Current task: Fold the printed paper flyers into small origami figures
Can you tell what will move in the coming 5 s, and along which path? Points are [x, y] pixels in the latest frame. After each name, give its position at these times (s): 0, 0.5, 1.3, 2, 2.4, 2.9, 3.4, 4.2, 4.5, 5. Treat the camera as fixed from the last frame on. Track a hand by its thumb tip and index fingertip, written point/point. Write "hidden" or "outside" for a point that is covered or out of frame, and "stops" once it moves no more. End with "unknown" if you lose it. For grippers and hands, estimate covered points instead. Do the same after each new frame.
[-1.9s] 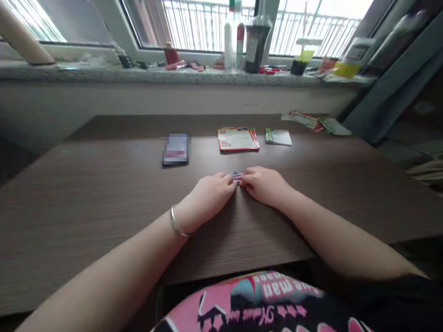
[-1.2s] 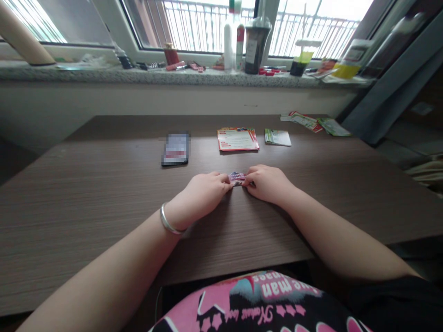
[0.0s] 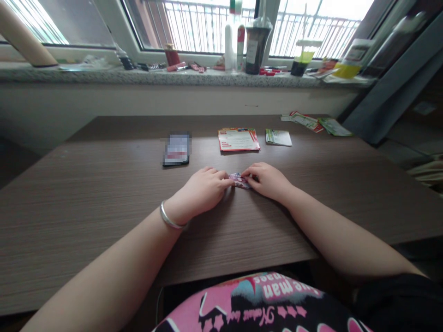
left hand: [223, 187]/[236, 185] [228, 185]/[233, 182] [235, 188]/[235, 178] [228, 186]/[234, 183] [232, 187]/[230, 185] [232, 186]/[228, 188] [233, 186]/[235, 187] [230, 191]/[236, 188] stops
right hand: [247, 178]/[242, 179] [246, 180]/[239, 182] [244, 187]/[237, 181] [243, 186]/[238, 183] [241, 185]/[239, 183] [241, 184]/[240, 185] [241, 185]/[241, 186] [243, 182]/[243, 184] [244, 183]/[243, 184] [241, 182]/[244, 183]

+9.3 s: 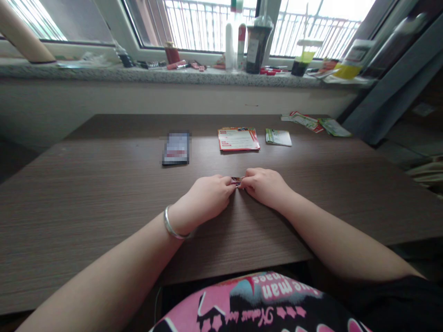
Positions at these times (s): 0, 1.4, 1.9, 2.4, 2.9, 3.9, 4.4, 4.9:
left hand: [229, 194]/[234, 191] [227, 191]/[229, 194] [229, 192]/[235, 190] [232, 190]/[231, 192] [234, 188]/[236, 186] stops

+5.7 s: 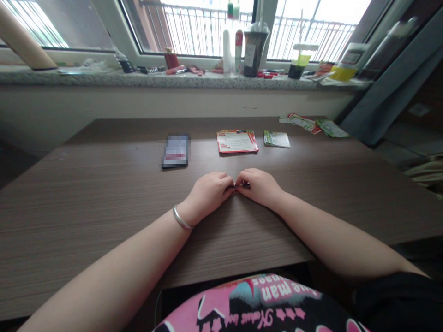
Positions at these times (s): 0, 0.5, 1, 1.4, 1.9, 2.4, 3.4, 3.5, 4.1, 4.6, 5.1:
left hand: [233, 189]/[229, 190] [233, 189]/[228, 191] [233, 189]/[229, 191] [231, 186]/[229, 188] [233, 187]/[234, 184] [231, 189]/[233, 189] [231, 188]/[230, 190] [232, 188]/[229, 190] [235, 191]/[234, 191] [236, 196]/[239, 192] [235, 198]/[238, 193]

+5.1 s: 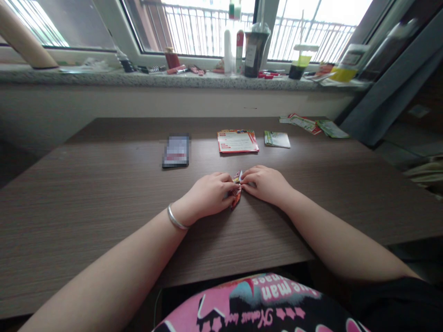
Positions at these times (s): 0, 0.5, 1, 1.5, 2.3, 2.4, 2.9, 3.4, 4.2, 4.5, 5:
left hand: [235, 197]/[239, 192] [233, 198]/[234, 190] [233, 193]/[233, 189] [228, 195]/[230, 188] [226, 189]/[230, 190] [226, 189]/[230, 190] [226, 190]/[229, 189] [227, 191]/[229, 190] [232, 192]/[230, 191] [232, 190]/[228, 192] [232, 190]/[229, 188]

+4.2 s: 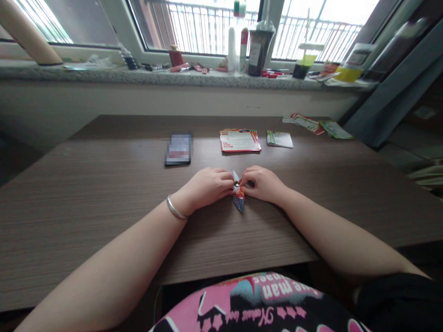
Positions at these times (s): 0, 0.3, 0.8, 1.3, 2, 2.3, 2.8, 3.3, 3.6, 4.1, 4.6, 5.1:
right hand: [241, 188]/[241, 189] [242, 188]/[242, 188] [240, 188]/[244, 187] [240, 188]/[243, 188] [239, 190]/[242, 188] [241, 189]/[240, 189] [241, 189]/[240, 189] [238, 186]/[243, 187] [237, 182]/[242, 186] [238, 182]/[243, 183] [237, 181]/[243, 183] [238, 182]/[239, 179]

